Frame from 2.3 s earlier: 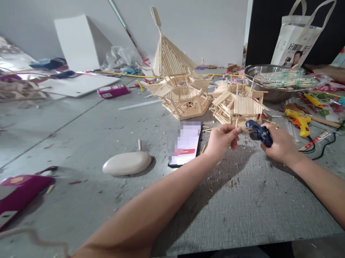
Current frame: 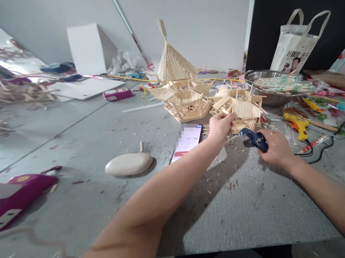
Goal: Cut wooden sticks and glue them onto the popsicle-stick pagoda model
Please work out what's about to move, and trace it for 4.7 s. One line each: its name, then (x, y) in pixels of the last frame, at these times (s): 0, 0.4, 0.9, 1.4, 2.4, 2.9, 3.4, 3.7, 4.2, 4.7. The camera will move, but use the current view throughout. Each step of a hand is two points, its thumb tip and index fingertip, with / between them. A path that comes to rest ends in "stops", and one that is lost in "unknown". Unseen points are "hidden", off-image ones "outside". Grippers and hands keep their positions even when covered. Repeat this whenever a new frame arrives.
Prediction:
blue cutting pliers: (255, 139) (255, 139) (255, 139) (263, 130) (270, 134) (258, 136) stops
short wooden stick: (233, 110) (233, 110) (232, 113) (248, 127) (256, 145) (249, 133) (246, 138) (247, 139) (248, 141) (250, 139)
left hand: (235, 114)/(230, 121) (236, 114)/(231, 120) (235, 115)/(231, 122) (250, 131)/(243, 136) (257, 149)/(257, 152) (250, 141)/(251, 142) (250, 142)/(251, 145) stops
right hand: (260, 147)/(256, 134) (261, 147)/(256, 135) (261, 147)/(256, 134) (263, 141)/(262, 128) (258, 145)/(258, 138) (264, 145)/(260, 129) (263, 146)/(259, 132) (262, 146)/(259, 133) (262, 147)/(260, 137) (262, 146)/(262, 141)

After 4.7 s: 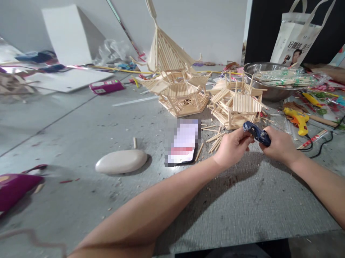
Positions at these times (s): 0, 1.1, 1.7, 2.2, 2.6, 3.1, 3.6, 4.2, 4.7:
short wooden stick: (250, 135) (242, 122) (232, 109) (233, 104) (233, 104) (232, 104) (231, 105) stops
left hand: (251, 138)/(252, 140) (245, 126)/(244, 129) (233, 111)/(227, 119) (235, 106)/(228, 116) (235, 107)/(228, 115) (233, 103)/(231, 114) (234, 109)/(232, 114) (233, 108)/(229, 115) (230, 109)/(230, 114)
right hand: (262, 142)/(261, 136) (264, 138)/(260, 120) (262, 138)/(259, 123) (263, 139)/(259, 123) stops

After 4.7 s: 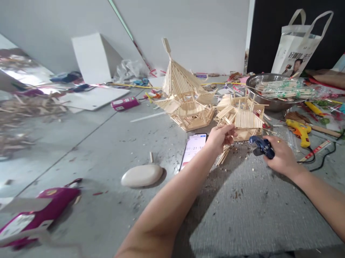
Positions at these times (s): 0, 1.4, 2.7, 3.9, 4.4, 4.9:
blue cutting pliers: (263, 146) (270, 131) (254, 144) stops
short wooden stick: (234, 121) (254, 146) (242, 144) stops
left hand: (235, 125)/(235, 129) (253, 150)/(254, 152) (245, 146)/(248, 147) (243, 147)/(248, 145) (243, 147)/(246, 152) (244, 147)/(246, 154)
right hand: (266, 153)/(261, 139) (256, 142)/(256, 139) (260, 152)/(255, 140) (260, 153)/(254, 140) (260, 152)/(257, 142) (260, 152)/(259, 145)

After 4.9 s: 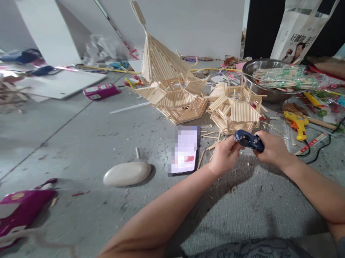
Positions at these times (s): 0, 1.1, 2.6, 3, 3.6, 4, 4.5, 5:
blue cutting pliers: (251, 141) (263, 130) (256, 137) (256, 138) (245, 158) stops
short wooden stick: (237, 142) (245, 138) (245, 137) (226, 120) (229, 117) stops
left hand: (240, 143)/(241, 150) (244, 141)/(243, 147) (245, 142)/(244, 147) (231, 123)/(227, 126) (231, 118)/(224, 126) (234, 116)/(224, 124) (232, 116)/(226, 124) (231, 118)/(227, 123)
right hand: (256, 147)/(254, 140) (254, 142)/(254, 142) (256, 143)/(256, 138) (258, 145)/(254, 137) (252, 162)/(247, 154) (251, 164)/(247, 155) stops

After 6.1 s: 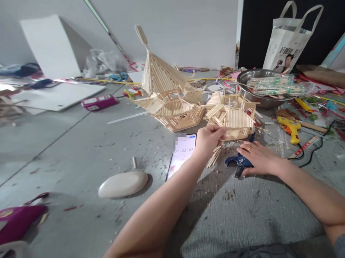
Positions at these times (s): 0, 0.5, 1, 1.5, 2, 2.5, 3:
short wooden stick: (224, 124) (230, 132) (230, 133) (238, 138) (245, 144) stops
yellow hot glue gun: (291, 127) (295, 118) (299, 111) (280, 99) (243, 109) (239, 110) (236, 110)
left hand: (227, 128)/(224, 134) (233, 136)/(229, 140) (233, 139)/(229, 143) (238, 146)/(238, 150) (242, 150)/(243, 152) stops

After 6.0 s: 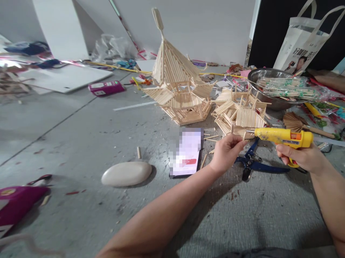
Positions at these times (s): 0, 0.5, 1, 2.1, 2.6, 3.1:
yellow hot glue gun: hidden (284, 140) (306, 129) (286, 141) (285, 141) (282, 145)

